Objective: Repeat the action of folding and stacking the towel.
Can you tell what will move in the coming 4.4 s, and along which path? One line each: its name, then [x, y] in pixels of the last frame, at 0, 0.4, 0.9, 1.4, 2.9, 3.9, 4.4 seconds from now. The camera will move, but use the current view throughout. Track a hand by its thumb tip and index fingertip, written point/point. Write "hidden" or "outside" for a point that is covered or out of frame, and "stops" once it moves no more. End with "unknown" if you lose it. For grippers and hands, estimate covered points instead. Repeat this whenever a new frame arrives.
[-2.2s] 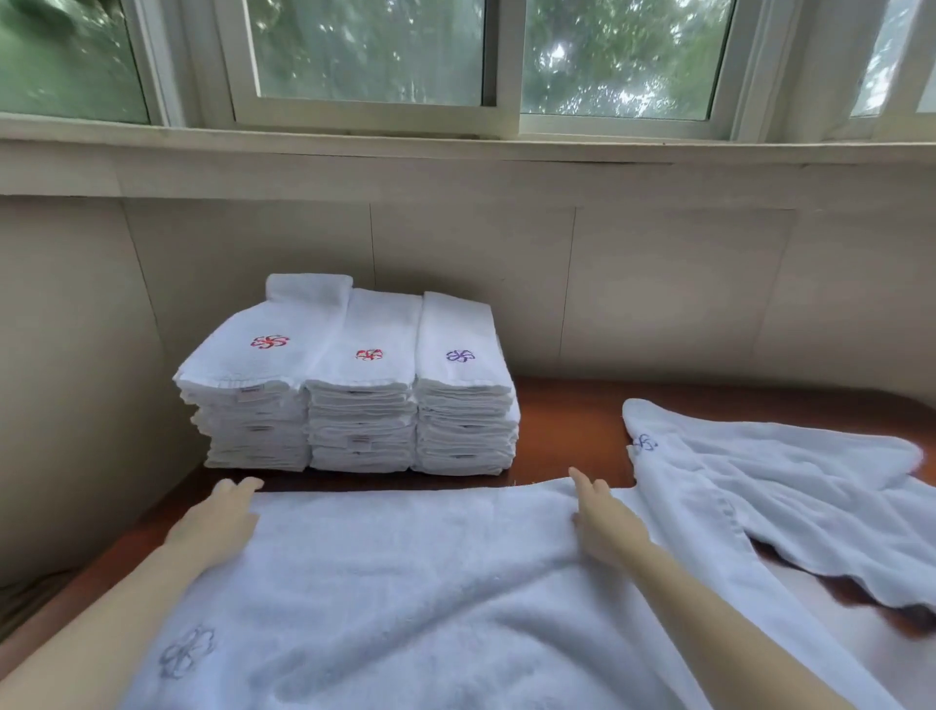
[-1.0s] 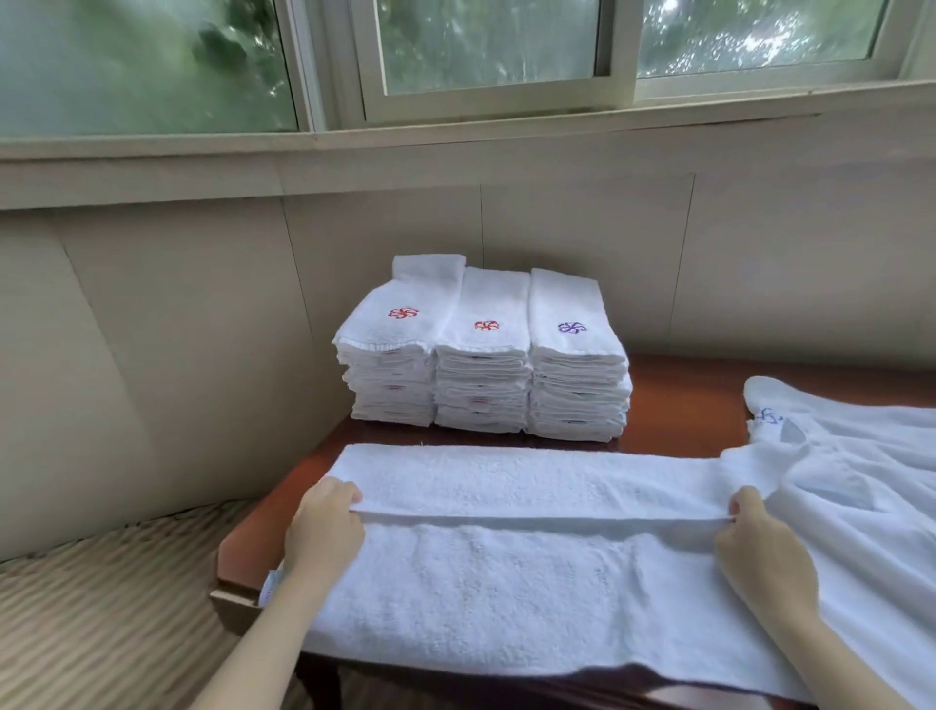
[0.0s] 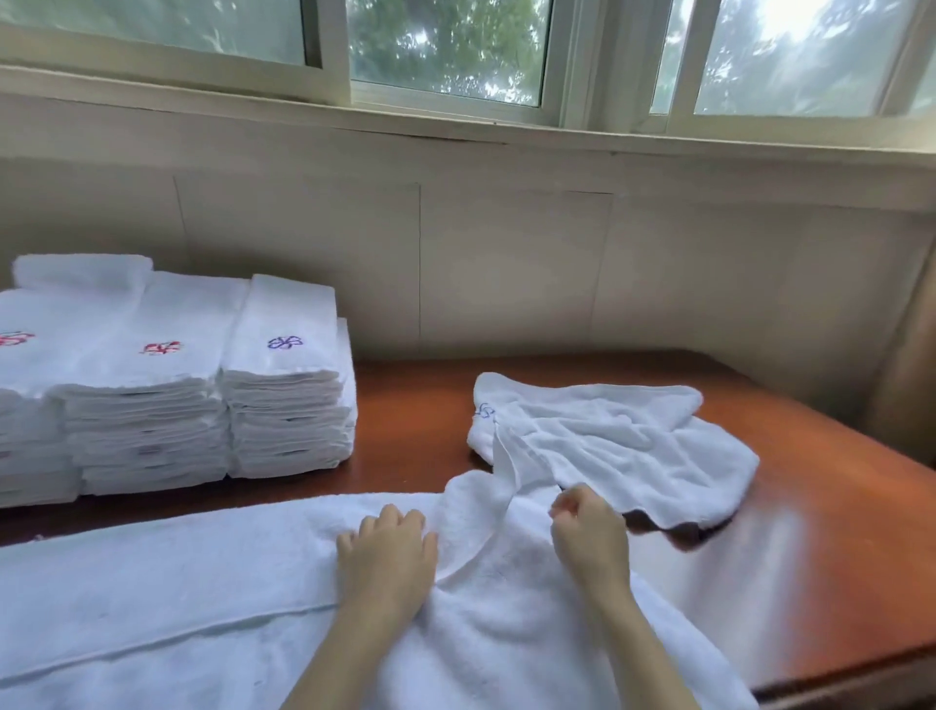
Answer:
white towel with purple flower emblem: [336, 608] [326, 597] [344, 598] [326, 588] [355, 635] [346, 542] [397, 538]
left hand: [427, 522]/[421, 520] [444, 538]/[449, 517] [464, 561]/[452, 510] [458, 544]/[456, 540] outside outside [183, 522]/[198, 503]
right hand: [570, 523]/[557, 515] [537, 432]/[532, 464] [611, 493]/[615, 475] [627, 484]/[622, 453] outside/[267, 676] [377, 478]/[394, 495] [404, 486]/[441, 486]

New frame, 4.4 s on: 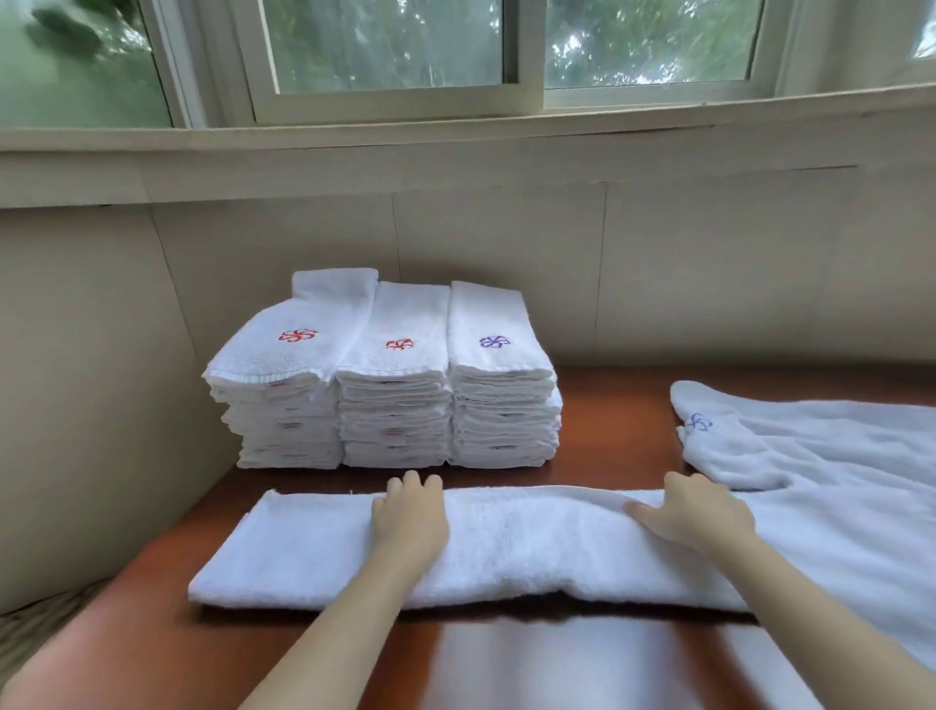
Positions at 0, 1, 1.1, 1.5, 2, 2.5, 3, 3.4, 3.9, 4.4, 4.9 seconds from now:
white towel with purple flower emblem: [614, 549] [575, 587] [567, 586] [603, 607] [576, 604] [553, 594] [543, 585] [583, 595] [589, 585] [646, 598] [634, 589]
left hand: [425, 499]/[431, 485] [441, 503]/[438, 501] [442, 493]/[437, 492] [563, 526]/[539, 526] [601, 538]/[555, 520] [560, 523]/[560, 523] [601, 511]/[621, 512] [685, 532]/[687, 527] [561, 503]/[552, 489] [317, 537]/[262, 540] [309, 541]/[306, 540]
right hand: [624, 495]/[664, 500] [585, 517]/[587, 519] [581, 526]/[582, 524] [678, 568]/[667, 549] outside outside outside [859, 555]/[838, 551] [714, 559]/[693, 536] [519, 556]/[523, 529] [505, 552]/[523, 509]

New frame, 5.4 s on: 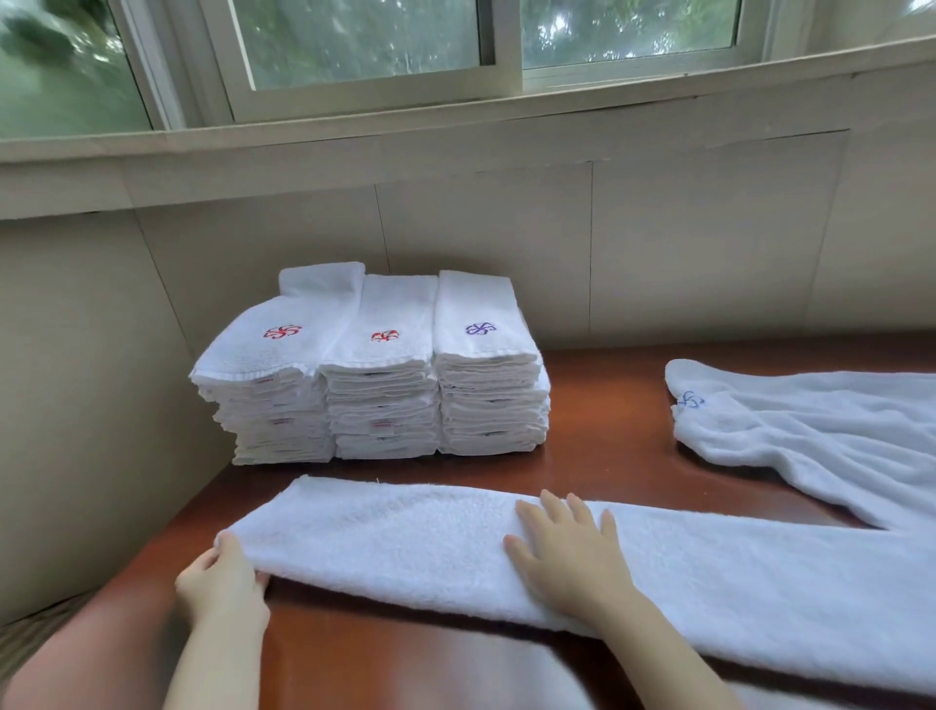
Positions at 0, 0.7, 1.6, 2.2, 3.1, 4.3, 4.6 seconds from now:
white towel with purple flower emblem: [622, 568] [589, 566] [676, 572] [725, 581] [697, 577] [703, 564] [724, 573]
left hand: [232, 536]/[253, 532] [316, 519]/[302, 527] [451, 498]/[464, 499] [528, 537]/[500, 485] [524, 506]/[514, 477] [617, 536]/[560, 560] [632, 555]/[559, 547]
right hand: [510, 530]/[515, 498] [461, 546]/[470, 499] [641, 495]/[625, 466] [697, 531]/[675, 531] [713, 523]/[721, 534] outside outside

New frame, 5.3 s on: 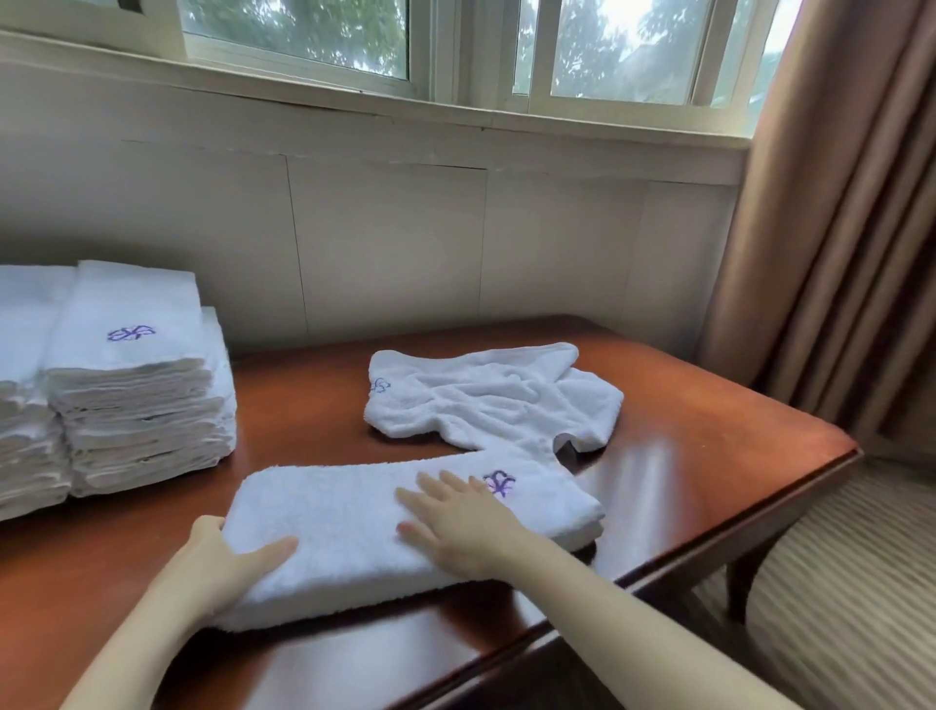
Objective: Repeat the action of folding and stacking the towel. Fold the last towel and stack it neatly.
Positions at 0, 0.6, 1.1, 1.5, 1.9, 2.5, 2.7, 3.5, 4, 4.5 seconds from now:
white towel with purple flower emblem: [402, 530] [407, 527] [356, 538] [367, 551] [277, 553] outside outside outside outside outside
left hand: [296, 545]/[230, 534] [297, 545]/[237, 533] [198, 538]/[145, 534] [259, 529]/[223, 482] [183, 558]/[173, 493] outside outside outside outside [106, 474]/[137, 452]
right hand: [401, 516]/[401, 488] [508, 472]/[521, 464] [347, 484]/[389, 492] [347, 452]/[351, 471] [277, 493]/[236, 474] outside [18, 308]/[35, 326] outside/[19, 270] outside [368, 427]/[368, 426]

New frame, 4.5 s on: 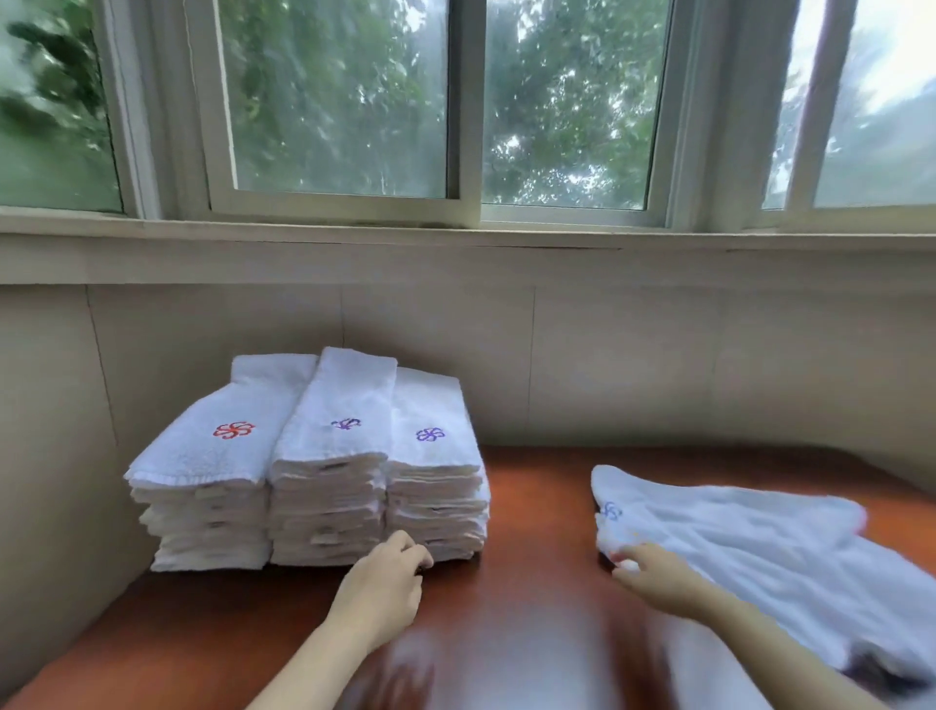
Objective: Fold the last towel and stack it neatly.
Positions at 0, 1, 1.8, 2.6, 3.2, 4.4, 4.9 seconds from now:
white towel with blue flower emblem: [768, 556] [716, 600] [647, 634] [586, 676] outside outside outside
left hand: [423, 562]/[438, 545] [583, 632]/[593, 632] [544, 680]/[538, 665] [335, 597]/[321, 560] [413, 658]/[419, 628] [448, 625]/[462, 614] outside
right hand: [615, 567]/[610, 562] [627, 666]/[637, 685] [607, 685]/outside outside [515, 679]/[503, 637] [507, 618]/[487, 624] [552, 682]/[543, 648]

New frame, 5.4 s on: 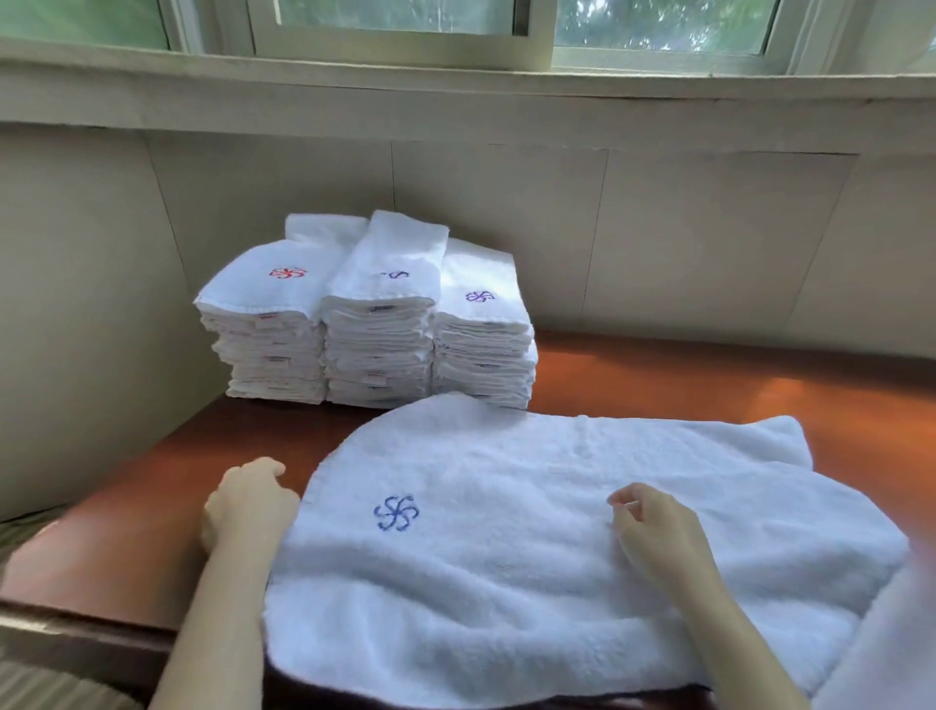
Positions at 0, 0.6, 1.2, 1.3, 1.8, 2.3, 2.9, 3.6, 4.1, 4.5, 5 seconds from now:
white towel with blue flower emblem: [578, 549] [581, 561] [568, 554] [565, 555] [487, 513] [481, 498] [487, 474] [570, 288] [559, 540] [503, 563] [503, 563]
left hand: [274, 491]/[277, 461] [495, 549]/[460, 496] [493, 536]/[466, 485] [493, 532]/[468, 483] [432, 489]/[411, 455] [532, 565]/[548, 501] [386, 507]/[423, 477] [266, 141]/[226, 46] [423, 445]/[402, 403] [309, 447]/[310, 439] [278, 452]/[281, 430]
right hand: [626, 507]/[607, 502] [603, 520]/[591, 510] [646, 511]/[635, 498] [663, 512]/[649, 510] [564, 686]/[580, 631] [591, 567]/[596, 521] [830, 481]/[808, 460] outside [666, 413]/[721, 360] [631, 478]/[641, 457] [632, 474]/[638, 460]

